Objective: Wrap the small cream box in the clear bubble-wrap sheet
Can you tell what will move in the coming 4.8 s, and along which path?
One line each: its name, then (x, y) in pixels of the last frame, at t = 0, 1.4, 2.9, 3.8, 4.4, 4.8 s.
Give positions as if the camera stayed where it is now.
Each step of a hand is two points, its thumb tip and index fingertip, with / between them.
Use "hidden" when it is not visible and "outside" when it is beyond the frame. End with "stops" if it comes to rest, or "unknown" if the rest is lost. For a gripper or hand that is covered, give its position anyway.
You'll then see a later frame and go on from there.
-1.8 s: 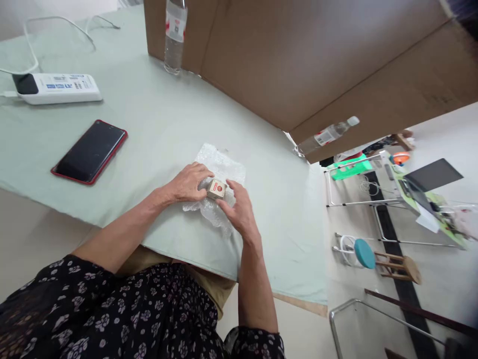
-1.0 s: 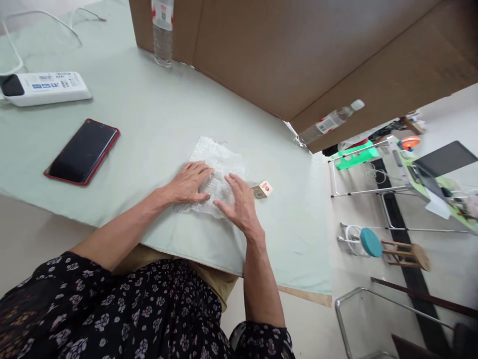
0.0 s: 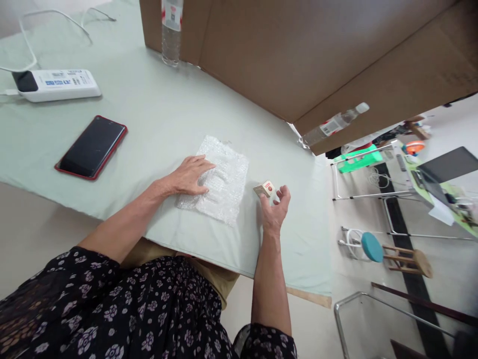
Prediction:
small cream box with red logo: (266, 190) (218, 181) stops
clear bubble-wrap sheet: (217, 181) (216, 178) (215, 177) (215, 177) (217, 175) (222, 167)
left hand: (207, 189)/(216, 168) (204, 192)/(216, 170) (202, 189)/(215, 169) (201, 186)/(215, 168) (204, 184)/(212, 170) (212, 183)/(210, 185)
right hand: (262, 195)/(282, 185) (215, 189)/(222, 173) (217, 191)/(223, 172) (219, 193)/(230, 170) (220, 208)/(214, 205) (229, 189)/(228, 191)

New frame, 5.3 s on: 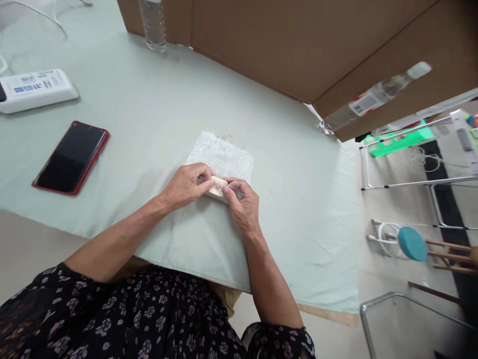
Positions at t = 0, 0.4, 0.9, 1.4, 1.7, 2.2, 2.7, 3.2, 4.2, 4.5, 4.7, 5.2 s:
small cream box with red logo: (217, 187) (218, 190) (217, 192) (216, 192) (211, 192) (196, 185) (197, 185) (199, 190) (220, 191) (221, 193) stops
clear bubble-wrap sheet: (220, 168) (221, 169) (220, 170) (219, 173) (218, 170) (215, 170) (215, 169) (222, 169) (231, 179) (231, 179) (229, 177) (225, 168)
left hand: (214, 182)/(209, 185) (213, 183)/(210, 187) (213, 184)/(211, 187) (212, 183)/(210, 187) (212, 182)/(208, 185) (185, 181)/(188, 167) (192, 180)/(184, 175) (202, 182)/(197, 182) (213, 189)/(218, 186) (215, 190)/(217, 190) (216, 191)/(218, 192) (218, 192)/(225, 183)
right hand: (225, 187)/(225, 189) (225, 189)/(226, 192) (226, 188)/(227, 191) (247, 185)/(246, 182) (216, 198)/(210, 192) (211, 195)/(205, 185) (210, 193)/(205, 187) (209, 193)/(206, 184) (240, 198)/(252, 188) (235, 190)/(251, 176) (231, 186)/(247, 171) (222, 187)/(230, 170)

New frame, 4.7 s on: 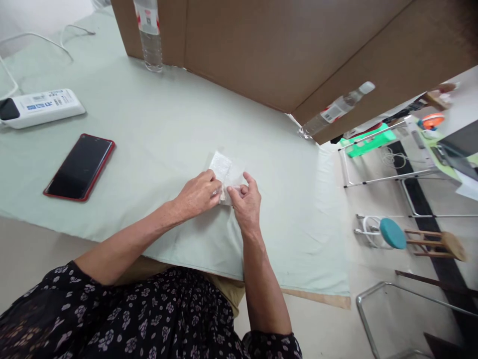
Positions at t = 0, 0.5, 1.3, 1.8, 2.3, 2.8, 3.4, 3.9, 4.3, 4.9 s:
small cream box with red logo: (222, 195) (221, 195) (219, 194) (221, 195) (220, 196) (219, 194) (217, 197) (216, 202) (216, 191) (217, 187)
clear bubble-wrap sheet: (226, 178) (222, 171) (220, 176) (222, 175) (222, 174) (222, 180) (220, 196) (216, 201) (218, 188) (218, 185)
left hand: (215, 192)/(217, 193) (218, 192)/(222, 184) (215, 191)/(214, 187) (214, 190)/(224, 182) (215, 191)/(222, 185) (213, 188)/(211, 178) (213, 190)/(212, 186) (203, 201)/(214, 187) (214, 195)/(214, 188) (217, 195)/(217, 187)
right hand: (229, 186)/(241, 172) (221, 187)/(226, 172) (233, 181)/(235, 173) (219, 167)/(228, 169) (219, 165)/(222, 169) (220, 172)/(219, 175) (218, 194)/(211, 187) (216, 204)/(210, 189) (221, 183)/(214, 183) (216, 194)/(221, 175)

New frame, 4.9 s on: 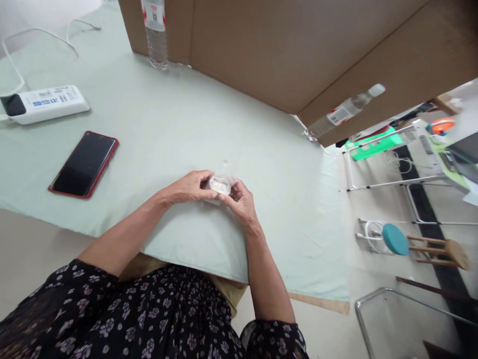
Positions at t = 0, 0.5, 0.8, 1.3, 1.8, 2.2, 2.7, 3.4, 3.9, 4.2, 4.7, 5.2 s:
left hand: (219, 196)/(219, 188) (221, 196)/(220, 187) (220, 196)/(221, 187) (217, 196)/(221, 184) (215, 196)/(222, 175) (215, 201)/(226, 182) (216, 194)/(223, 186) (220, 179)/(218, 181) (218, 174)/(215, 178) (217, 179)/(216, 173) (215, 182)/(218, 176) (214, 181)/(217, 170)
right hand: (218, 195)/(224, 176) (216, 194)/(220, 179) (214, 194)/(216, 182) (221, 195)/(233, 170) (221, 195)/(230, 175) (229, 179)/(224, 180) (225, 178)/(221, 181) (223, 183)/(217, 181) (213, 192)/(213, 181) (213, 194)/(214, 183) (213, 194)/(222, 174) (214, 192)/(214, 181)

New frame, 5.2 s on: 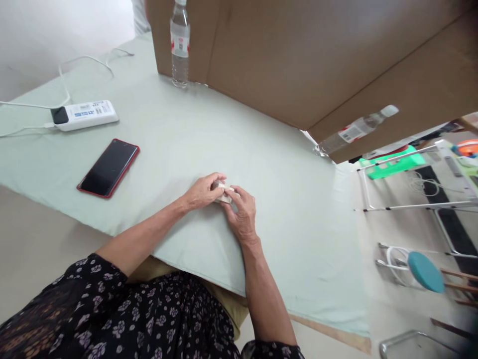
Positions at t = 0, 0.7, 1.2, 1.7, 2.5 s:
left hand: (223, 190)/(226, 180) (220, 187)/(226, 176) (220, 186)/(225, 176) (213, 180)/(221, 171) (213, 180)/(220, 173)

